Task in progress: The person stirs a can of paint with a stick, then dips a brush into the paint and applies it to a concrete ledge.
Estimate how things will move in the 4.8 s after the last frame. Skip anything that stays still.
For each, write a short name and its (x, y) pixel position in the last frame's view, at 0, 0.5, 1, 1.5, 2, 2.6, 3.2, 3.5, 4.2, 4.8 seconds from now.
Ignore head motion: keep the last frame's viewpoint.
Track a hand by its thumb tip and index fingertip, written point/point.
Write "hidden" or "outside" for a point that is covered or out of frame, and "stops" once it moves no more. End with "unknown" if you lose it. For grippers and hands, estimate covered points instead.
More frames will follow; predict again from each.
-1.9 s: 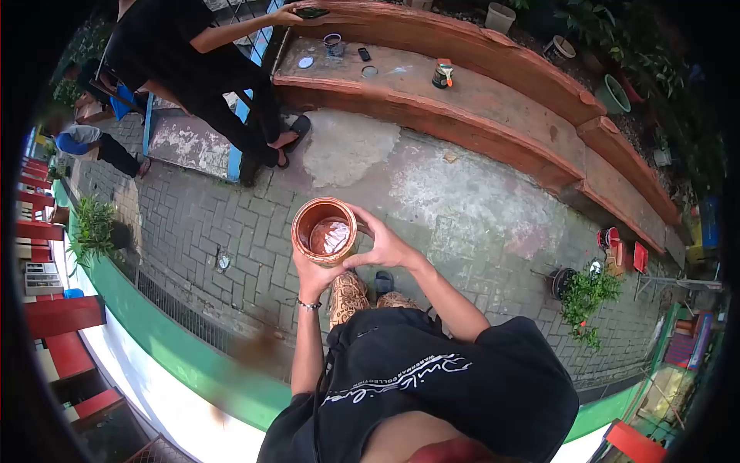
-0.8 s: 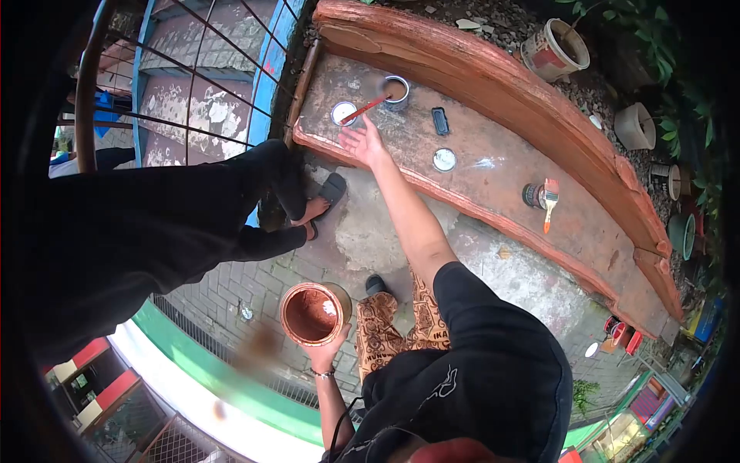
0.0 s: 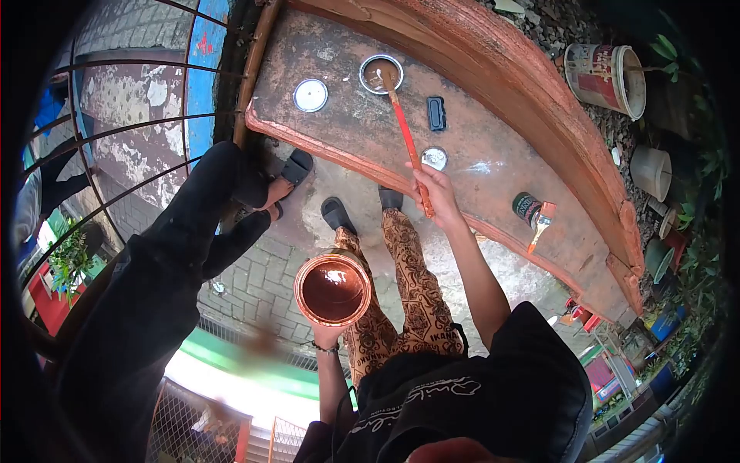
yellow can of copper paint: (333, 288) (325, 281) (332, 266) (333, 260) (382, 191) (403, 150) stops
thin red-handled paintbrush: (397, 106) (403, 115) (401, 114) (406, 114) (412, 99) (412, 100) (394, 90) (398, 87) (404, 84) (404, 82)
paint-stained stirring stick: (422, 189) (434, 206) (437, 200) (433, 184) (441, 133) (443, 133) (451, 116) (437, 102) (448, 100) (467, 104)
left hand: (362, 318)/(331, 289) (346, 303)/(307, 266) (350, 290)/(307, 244) (350, 284)/(304, 238) (386, 213)/(358, 171) (395, 161)/(381, 130) (427, 113)/(428, 94) (434, 100)/(435, 92) (447, 100)/(450, 92) (442, 96)/(445, 83)
right hand: (416, 170)/(406, 164) (430, 190)/(420, 183) (436, 183)/(424, 180) (427, 159)/(419, 163) (425, 115)/(423, 123) (428, 112)/(420, 123) (441, 99)/(436, 116) (454, 103)/(473, 109) (459, 102)/(476, 103) (448, 96)/(460, 93)

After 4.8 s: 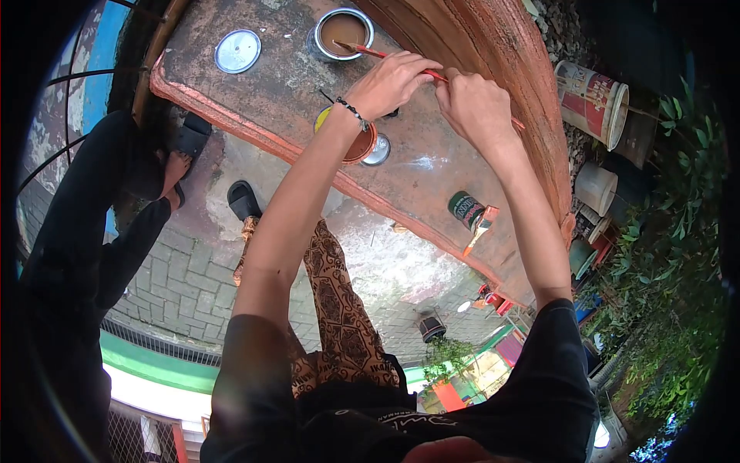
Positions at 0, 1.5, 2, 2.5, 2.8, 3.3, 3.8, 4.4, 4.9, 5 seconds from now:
thin red-handled paintbrush: (368, 51) (367, 45) (364, 49) (361, 67) (358, 72) (373, 62) (380, 49) (384, 42) (383, 36) (383, 35)
paint-stained stirring stick: (476, 100) (478, 86) (459, 126) (374, 176) (366, 185) (397, 160) (443, 114) (467, 87) (465, 78) (464, 76)
left hand: (430, 79)/(436, 63) (427, 65)/(431, 60) (398, 83)/(408, 64) (362, 105)/(362, 119) (356, 114)/(362, 121) (389, 136)/(412, 124) (433, 112)/(423, 99) (456, 83)/(443, 74) (453, 72)/(442, 65) (453, 70)/(442, 64)
right hand: (439, 81)/(452, 80) (437, 69)/(457, 76) (432, 106)/(425, 113) (371, 154)/(361, 149) (365, 157)/(354, 158) (392, 155)/(379, 164) (448, 121)/(458, 136) (467, 89)/(482, 100) (466, 81)/(480, 94) (466, 78)/(480, 93)

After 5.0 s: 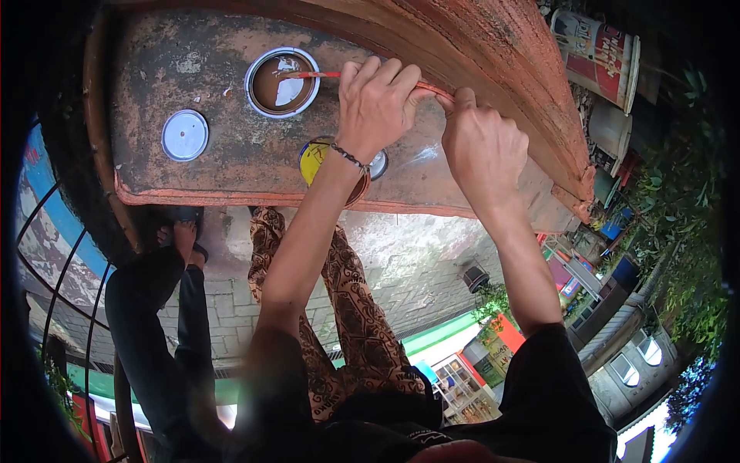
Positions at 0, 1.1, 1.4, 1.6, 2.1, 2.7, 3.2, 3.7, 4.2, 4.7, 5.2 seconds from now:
thin red-handled paintbrush: (321, 75) (315, 66) (312, 63) (308, 60) (307, 58) (306, 63) (300, 62) (303, 67) (327, 113) (293, 132) (293, 132)
paint-stained stirring stick: (441, 94) (440, 82) (436, 79) (434, 73) (431, 72) (408, 56) (413, 80) (405, 99) (457, 152) (461, 173) (445, 179)
left hand: (425, 88)/(409, 83) (400, 76)/(403, 67) (387, 71)/(396, 65) (383, 69)/(395, 60) (379, 66)/(393, 55) (389, 31)/(387, 25) (397, 73)/(383, 70) (399, 108)/(364, 105) (361, 129)/(352, 99) (320, 203)/(268, 156) (344, 194)/(309, 147)
right hand: (444, 100)/(465, 113) (451, 91)/(468, 98) (443, 87)/(462, 101) (435, 81)/(459, 98) (431, 79)/(452, 88) (398, 69)/(404, 67) (453, 97)/(442, 63) (424, 101)/(437, 93) (473, 136)/(452, 124) (480, 179)/(478, 173) (468, 198)/(462, 190)

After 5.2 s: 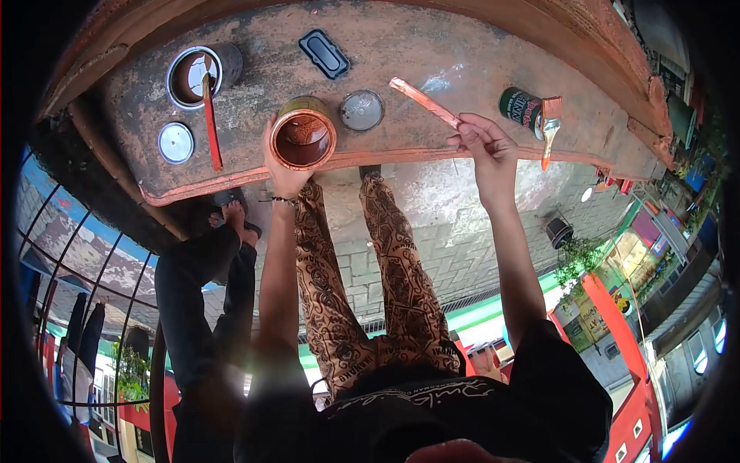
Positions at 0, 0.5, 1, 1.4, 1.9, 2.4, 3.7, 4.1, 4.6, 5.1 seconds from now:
yellow can of copper paint: (303, 134) (531, 225) (696, 363) (696, 364) hidden (640, 413) (630, 379) (627, 381) (617, 380) (609, 392)
paint-stained stirring stick: (429, 105) (578, 245) hidden (702, 339) (691, 360) (637, 397) (626, 378) (622, 379) (612, 376) (611, 381)
left hand: (328, 151)/(275, 115) (484, 220)/(469, 134) (636, 305)/(717, 274) (640, 312)/(718, 276) unknown
right hand: (467, 125)/(461, 116) (582, 265)/(599, 242) (685, 368)/(693, 364) (690, 347)/(700, 340) (670, 376)/(678, 368) (636, 396)/(644, 389) (614, 383)/(623, 379) (609, 385)/(614, 381) (609, 377)/(613, 373) (604, 382)/(611, 379)

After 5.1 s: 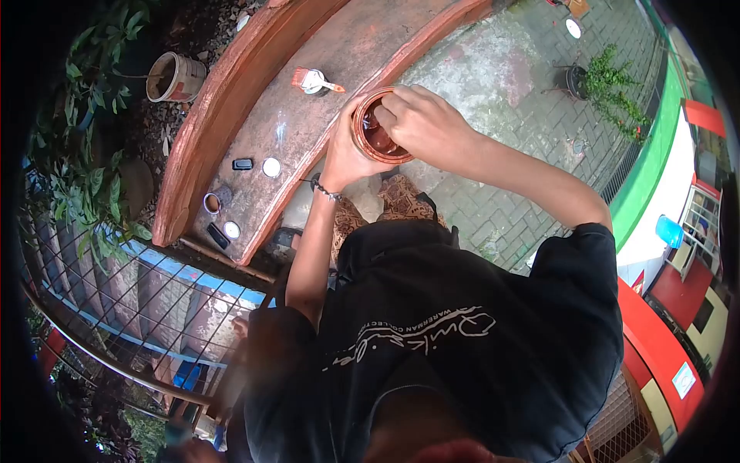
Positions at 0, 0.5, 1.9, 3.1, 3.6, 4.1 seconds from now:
yellow can of copper paint: (383, 127) (367, 151) (292, 88) (284, 90) (297, 103) (327, 114)
paint-stained stirring stick: (375, 120) (373, 146) (293, 91) (281, 89) (294, 115) hidden
left hand: (402, 159)/(368, 94) (379, 189)/(347, 123) (346, 109)/(240, 82) (324, 108)/(229, 85) (339, 121)/(250, 92) (370, 137)/(300, 85)
right hand: (401, 127)/(391, 115) (402, 154)/(396, 143) (324, 91)/(324, 88) (312, 82)/(311, 77) (317, 106)/(323, 96) (318, 118)/(326, 111)

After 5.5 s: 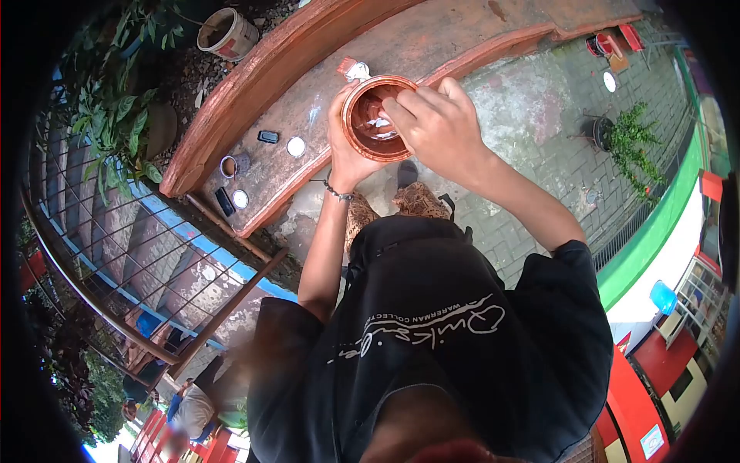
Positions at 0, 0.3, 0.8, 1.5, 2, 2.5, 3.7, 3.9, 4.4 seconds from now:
yellow can of copper paint: (380, 118) (373, 112) (348, 92) (303, 69) (309, 79) (286, 86) (359, 90) (377, 126) (390, 171)
paint-stained stirring stick: (382, 112) (378, 100) (346, 87) (322, 88) (302, 89) (279, 108) (363, 81) (367, 135) (398, 168)
left hand: (413, 152)/(352, 88) (405, 147)/(347, 83) (385, 115)/(306, 72) (376, 80)/(287, 55) (359, 86)/(263, 76) (369, 84)/(267, 77) (390, 119)/(321, 63) (394, 166)/(366, 94) (388, 211)/(389, 142)
right hand: (397, 122)/(391, 109) (393, 103)/(390, 95) (367, 90)/(363, 83) (301, 103)/(299, 84) (320, 94)/(325, 86) (294, 114)/(304, 105) (375, 86)/(385, 81) (388, 131)/(392, 128) (404, 164)/(412, 162)

